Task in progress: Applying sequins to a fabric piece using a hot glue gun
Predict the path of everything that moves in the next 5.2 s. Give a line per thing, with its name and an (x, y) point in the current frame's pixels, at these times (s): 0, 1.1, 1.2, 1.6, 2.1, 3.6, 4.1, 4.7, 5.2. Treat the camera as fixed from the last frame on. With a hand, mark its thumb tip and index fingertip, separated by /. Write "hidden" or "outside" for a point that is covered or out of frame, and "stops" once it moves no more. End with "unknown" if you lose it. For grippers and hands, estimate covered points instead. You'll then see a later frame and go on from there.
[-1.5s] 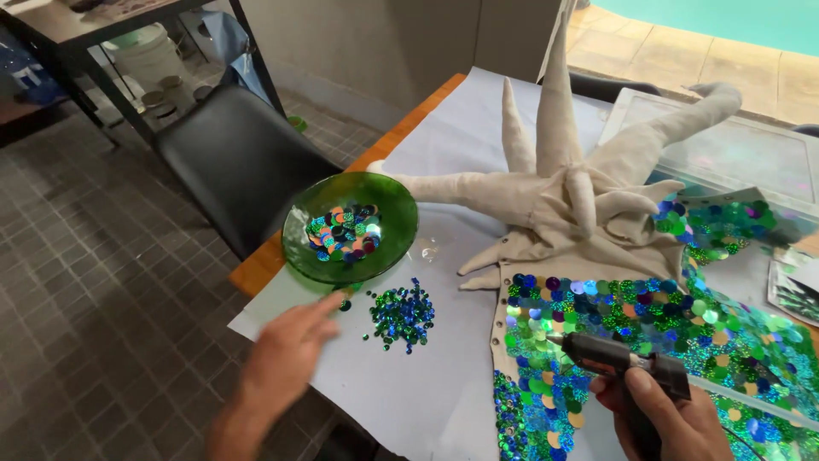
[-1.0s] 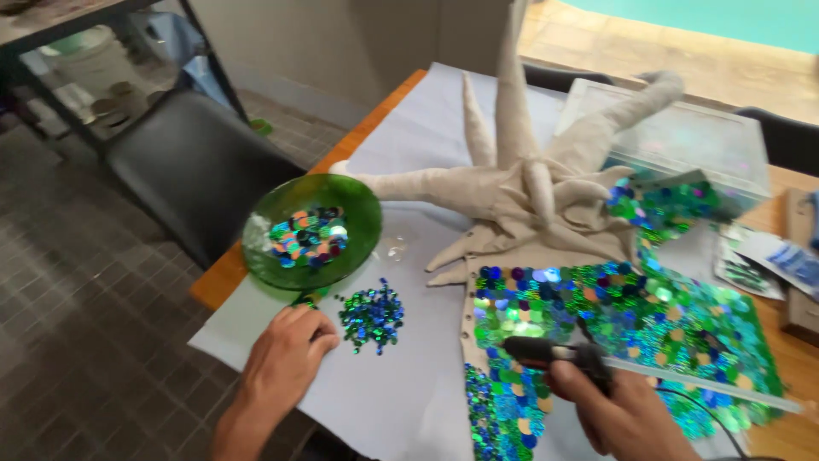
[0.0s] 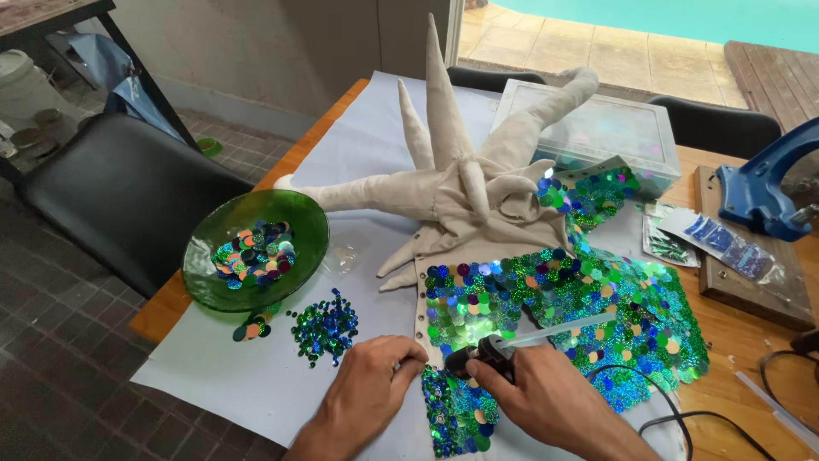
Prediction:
black hot glue gun: (481, 359) (499, 356) (497, 354) (498, 353) (501, 351) (458, 374) (460, 368) (487, 368) (534, 360)
left hand: (424, 363)/(428, 359) (444, 370)/(446, 361) (439, 368)/(446, 356) (402, 359)/(446, 359) (403, 359)/(439, 358) (400, 409)/(376, 412) (367, 381)/(375, 378) (395, 377)/(399, 355) (354, 367)/(354, 387)
right hand: (468, 363)/(516, 396) (488, 357)/(521, 402) (489, 357)/(523, 401) (491, 356)/(525, 400) (492, 355)/(518, 399) (469, 394)/(455, 374) (461, 390)/(458, 375) (479, 390)/(455, 359) (510, 392)/(503, 363)

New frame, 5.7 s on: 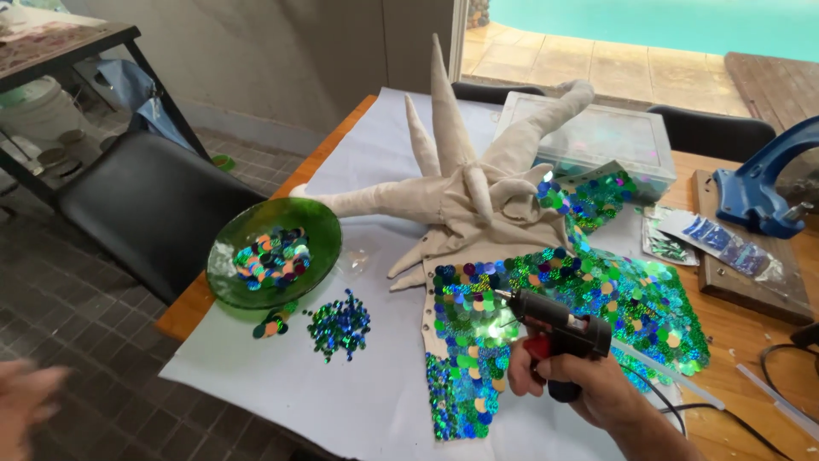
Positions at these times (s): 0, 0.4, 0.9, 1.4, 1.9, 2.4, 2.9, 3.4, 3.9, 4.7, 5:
black hot glue gun: (562, 329) (540, 355) (536, 347) (549, 338) (554, 340) (555, 336) (567, 343) (561, 339) (554, 339) (535, 348) (526, 346)
right hand: (542, 371)/(515, 339) (526, 404)/(501, 397) (526, 394)/(486, 348) (530, 383)/(499, 352) (540, 387)/(517, 362) (535, 376)/(520, 363) (550, 385)/(534, 368) (537, 382)/(532, 372) (534, 385)/(526, 379) (525, 393)/(502, 378) (524, 386)/(497, 352)

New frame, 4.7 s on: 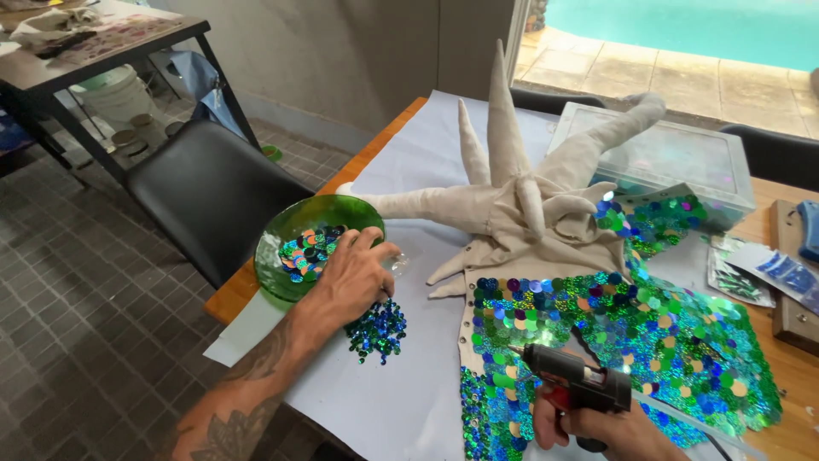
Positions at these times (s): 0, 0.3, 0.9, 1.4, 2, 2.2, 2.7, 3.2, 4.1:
black hot glue gun: (578, 380) (569, 376) (538, 367) (524, 359) (522, 361) (525, 361) (524, 361) (540, 366) (562, 370)
left hand: (388, 293)/(390, 295) (390, 287)/(387, 289) (454, 346)/(456, 351) (480, 367)/(481, 367) (479, 368)/(479, 368) (479, 366)/(479, 367) (481, 367)/(478, 369) (484, 372)/(482, 369) (445, 364)/(496, 340)
right hand: (565, 427)/(540, 407) (564, 419)/(536, 378) (531, 375)/(567, 408) (514, 354)/(546, 402) (508, 361)/(542, 396) (513, 361)/(555, 395) (511, 361)/(547, 396) (531, 367)/(574, 409) (560, 373)/(565, 416)

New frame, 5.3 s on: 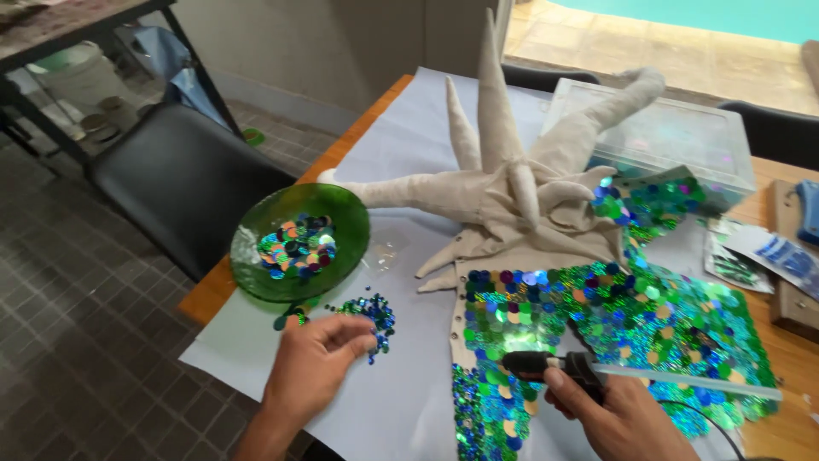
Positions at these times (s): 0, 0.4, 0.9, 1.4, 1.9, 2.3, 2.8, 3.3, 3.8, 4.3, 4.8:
black hot glue gun: (553, 370) (548, 371) (543, 377) (535, 377) (530, 368) (531, 367) (518, 363) (520, 361) (515, 358) (527, 363) (538, 364)
left hand: (374, 341)/(374, 326) (385, 352)/(389, 345) (380, 342)/(382, 347) (390, 349)/(396, 335) (401, 340)/(405, 335) (393, 366)/(394, 368) (390, 363)/(390, 371) (383, 419)/(394, 398) (394, 455)/(396, 434) (433, 383)/(421, 380) (476, 365)/(475, 359)
right hand: (550, 367)/(556, 416) (543, 368)/(553, 415) (531, 378)/(544, 423) (525, 383)/(553, 430) (521, 371)/(538, 416) (522, 367)/(555, 411) (508, 362)/(550, 401) (509, 363)/(560, 402) (504, 359)/(551, 401) (519, 359)/(536, 411) (527, 364)/(552, 412)

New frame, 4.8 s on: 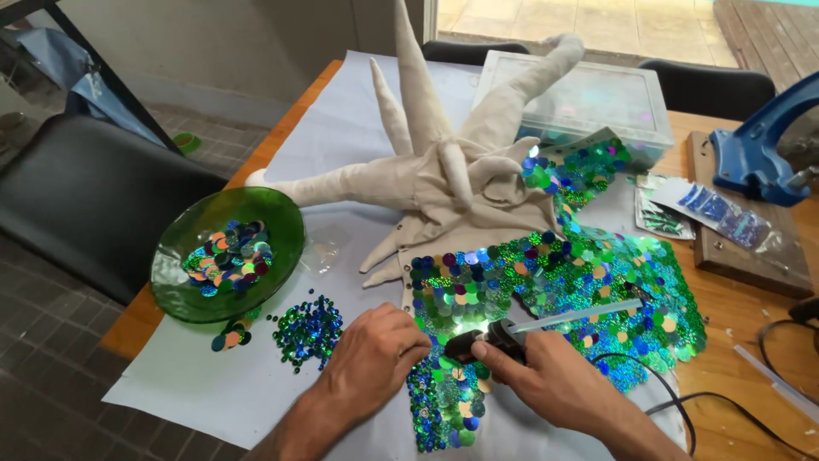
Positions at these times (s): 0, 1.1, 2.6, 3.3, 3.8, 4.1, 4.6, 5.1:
black hot glue gun: (486, 343) (490, 349) (494, 327) (495, 329) (495, 331) (492, 329) (470, 343) (457, 339)
left hand: (429, 353)/(428, 348) (412, 361)/(430, 362) (381, 365)/(419, 336) (372, 360)/(376, 289) (312, 358)/(316, 339) (345, 359)/(341, 354) (381, 352)/(374, 349) (414, 347)/(412, 348)
right hand: (476, 345)/(505, 389) (479, 349)/(504, 390) (480, 351)/(482, 335) (481, 345)/(479, 338) (479, 344)/(489, 356) (479, 340)/(485, 358) (467, 337)/(487, 386) (448, 330)/(486, 376)

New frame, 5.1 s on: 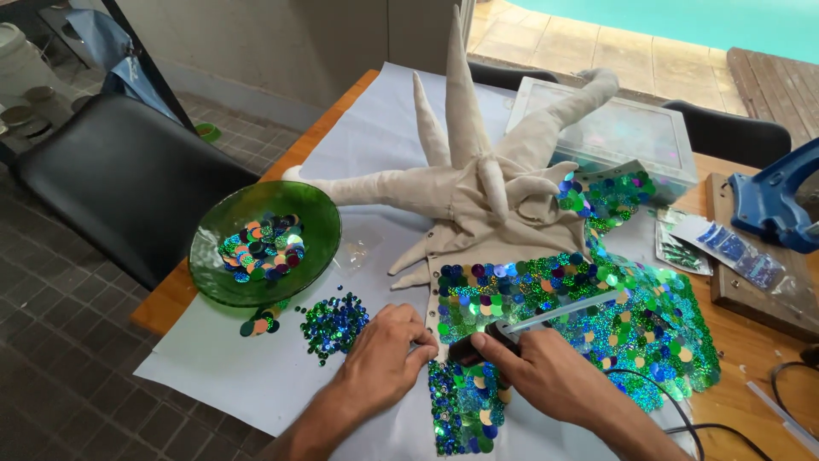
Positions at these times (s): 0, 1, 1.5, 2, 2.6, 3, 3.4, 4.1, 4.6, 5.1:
black hot glue gun: (484, 346) (496, 345) (514, 345) (516, 344) (518, 341) (513, 348) (496, 357) (479, 345) (488, 346) (496, 348)
left hand: (437, 351)/(434, 351) (450, 357)/(444, 355) (430, 349)/(453, 354) (407, 346)/(450, 356) (351, 341)/(358, 337) (360, 351)/(361, 352) (370, 348)/(366, 350) (428, 354)/(429, 358) (431, 357)/(432, 362) (436, 354)/(438, 361)
right hand: (476, 336)/(510, 384) (485, 342)/(529, 378) (507, 340)/(528, 384) (511, 339)/(530, 389) (517, 335)/(517, 384) (506, 343)/(533, 387) (486, 354)/(520, 385) (464, 341)/(498, 370) (475, 343)/(511, 379) (485, 346)/(522, 382)

